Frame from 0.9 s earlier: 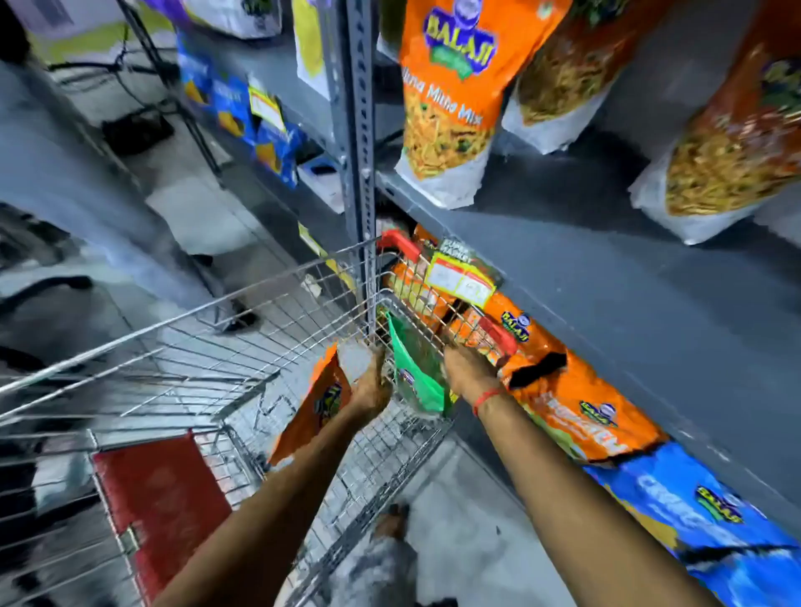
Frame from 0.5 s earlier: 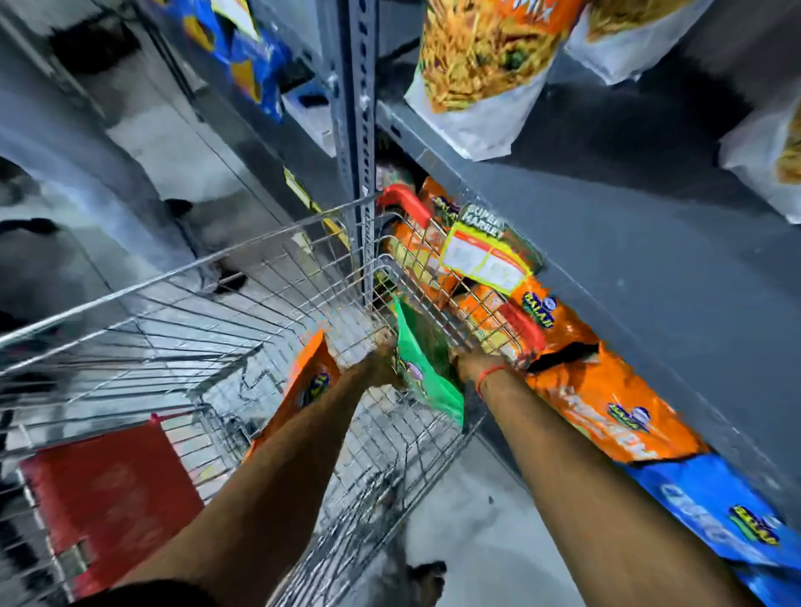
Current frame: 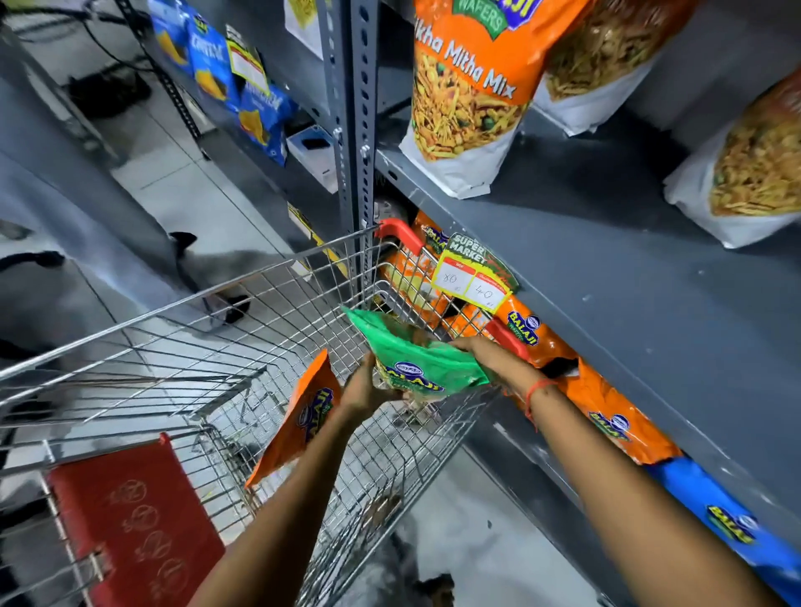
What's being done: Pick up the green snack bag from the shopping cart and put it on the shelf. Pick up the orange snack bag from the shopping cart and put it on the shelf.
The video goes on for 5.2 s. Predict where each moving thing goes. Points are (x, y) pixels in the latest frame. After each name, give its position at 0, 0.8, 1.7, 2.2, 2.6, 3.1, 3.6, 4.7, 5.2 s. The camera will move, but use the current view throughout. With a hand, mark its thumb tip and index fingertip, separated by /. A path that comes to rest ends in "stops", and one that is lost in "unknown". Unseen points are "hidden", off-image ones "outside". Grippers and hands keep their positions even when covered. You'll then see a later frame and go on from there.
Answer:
green Balaji Ratlami Sev snack bag: (417, 365) outside outside outside outside stops
orange Balaji Mitha Mix snack bag: (304, 415) (304, 415) (304, 415) (304, 415) (304, 415) (304, 415) (305, 413) (560, 267) (727, 174)
left hand: (397, 379)/(386, 352) (643, 392)/(619, 353) outside outside (720, 488)/(718, 448) (351, 477)/(347, 474) (318, 449)/(305, 427) (448, 348)/(455, 312) (616, 215)/(625, 196)
right hand: (456, 350)/(439, 361) (741, 421)/(779, 383) outside outside outside (359, 422)/(349, 380) (354, 384)/(350, 417) (524, 396)/(577, 321) (653, 278)/(734, 241)

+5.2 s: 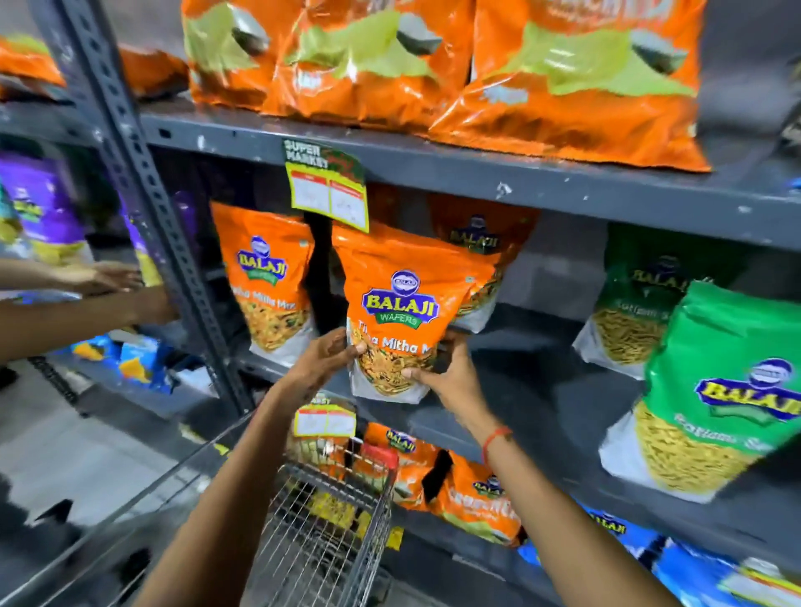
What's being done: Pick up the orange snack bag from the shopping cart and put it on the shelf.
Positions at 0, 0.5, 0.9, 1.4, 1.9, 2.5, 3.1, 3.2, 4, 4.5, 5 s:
green Balaji Ratlami Sev snack bag: (720, 400) (720, 400) (720, 400) (720, 400) (720, 400) (720, 400) (720, 400) (720, 400) (689, 393) (695, 395) (698, 393)
orange Balaji Mitha Mix snack bag: (400, 313) (392, 315) (393, 315) (395, 313) (396, 311) (421, 320) (424, 321) (424, 321) (379, 316) stops
left hand: (365, 348)/(371, 336) (343, 306)/(352, 300) (338, 286)/(347, 283) (344, 330)/(354, 314) (343, 290)/(349, 290) (387, 394)/(383, 362) (390, 396)/(392, 361) (393, 398)/(394, 358) (610, 482)/(573, 413) (612, 480)/(589, 429) (619, 479)/(596, 430)
right hand: (401, 373)/(432, 338) (441, 321)/(429, 324) (445, 305)/(442, 306) (462, 306)/(454, 308) (467, 303)/(458, 304) (418, 393)/(447, 363) (418, 393)/(448, 359) (417, 393)/(451, 358) (700, 444)/(720, 437) (703, 466)/(690, 451) (680, 474)/(687, 454)

